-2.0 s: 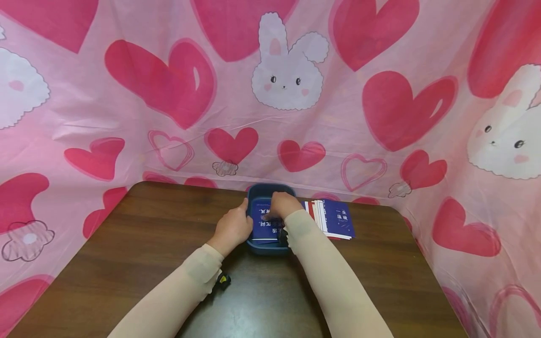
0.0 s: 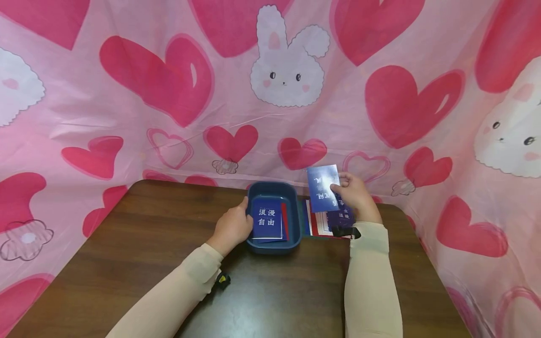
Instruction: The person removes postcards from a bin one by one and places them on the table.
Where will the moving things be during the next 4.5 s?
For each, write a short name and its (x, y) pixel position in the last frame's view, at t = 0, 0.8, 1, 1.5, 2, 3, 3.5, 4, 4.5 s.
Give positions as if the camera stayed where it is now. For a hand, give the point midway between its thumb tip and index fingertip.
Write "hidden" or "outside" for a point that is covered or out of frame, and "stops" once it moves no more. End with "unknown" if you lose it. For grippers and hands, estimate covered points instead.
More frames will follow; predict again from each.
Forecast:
blue postcard with four rows of text: (325, 189) (348, 211) (343, 215) (341, 217) stops
right hand: (334, 181) (356, 208) (354, 213) (354, 212) (349, 205) (292, 194) (272, 202) (269, 209) (273, 204)

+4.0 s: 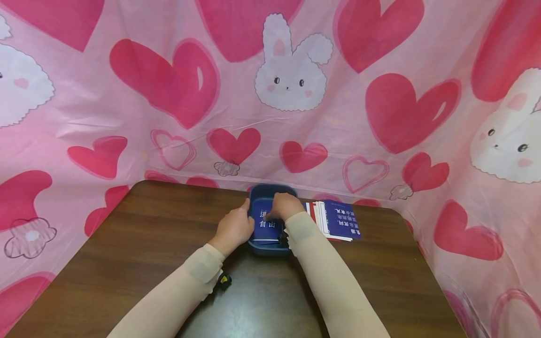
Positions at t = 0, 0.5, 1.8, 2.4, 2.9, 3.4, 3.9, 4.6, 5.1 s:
blue postcard with four large characters (浪漫自由): (268, 220) (269, 217) (292, 199) (327, 193) (355, 212) (345, 219) (335, 218) stops
right hand: (270, 210) (274, 206) (296, 191) (335, 184) (364, 201) (357, 216) (344, 216) (342, 211) (301, 194)

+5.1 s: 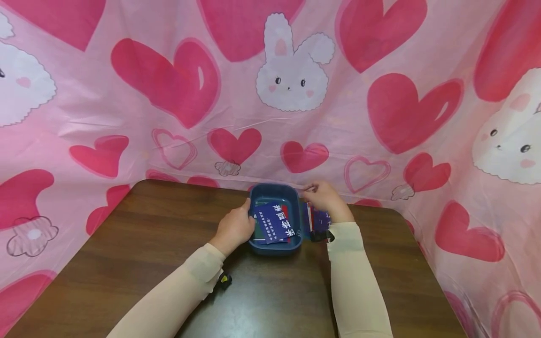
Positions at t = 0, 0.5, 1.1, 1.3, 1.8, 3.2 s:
blue postcard with large and small text (保持温柔): (274, 223) (274, 223) (274, 225) (274, 218) (285, 204) (344, 211)
right hand: (302, 194) (276, 207) (273, 216) (274, 206) (289, 192) (350, 202)

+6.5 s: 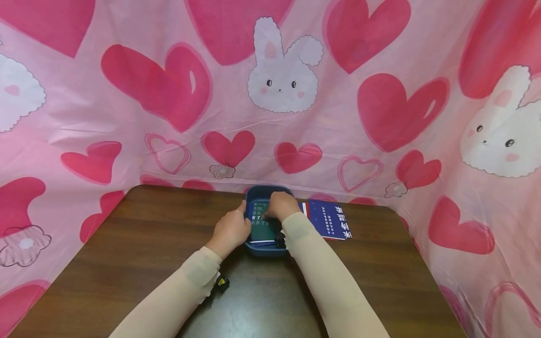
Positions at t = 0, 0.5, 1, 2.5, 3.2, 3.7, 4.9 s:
green postcard: (265, 221) (272, 214) (283, 202) (341, 212) (338, 218) stops
right hand: (267, 214) (275, 201) (289, 189) (351, 201) (346, 211) (345, 214) (289, 195)

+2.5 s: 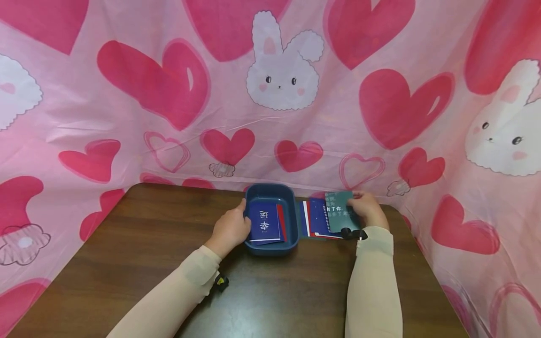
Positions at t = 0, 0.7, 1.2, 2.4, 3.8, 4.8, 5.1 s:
green postcard: (341, 211) (339, 217) (337, 217) (329, 218) stops
blue postcard with two characters (幸运): (265, 221) (265, 221) (265, 221) (265, 221) (266, 219) (297, 191) (320, 189)
right hand: (352, 199) (347, 210) (346, 213) (289, 194) (272, 206) (303, 182) (326, 181)

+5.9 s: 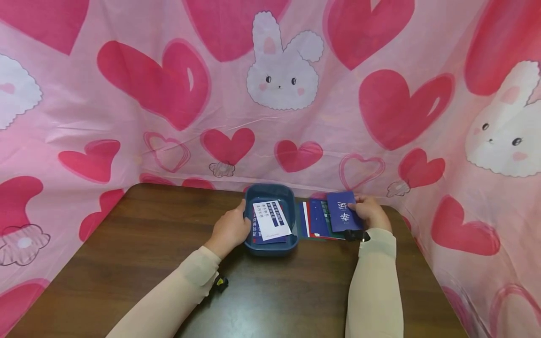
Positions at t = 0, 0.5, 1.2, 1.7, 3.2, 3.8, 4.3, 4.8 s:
white postcard with blue stripes: (271, 220) (271, 220) (271, 220) (271, 220) (270, 221) (268, 220) (274, 209) (296, 196)
right hand: (350, 206) (347, 214) (350, 215) (342, 206) (269, 213) (273, 211) (275, 199) (301, 186)

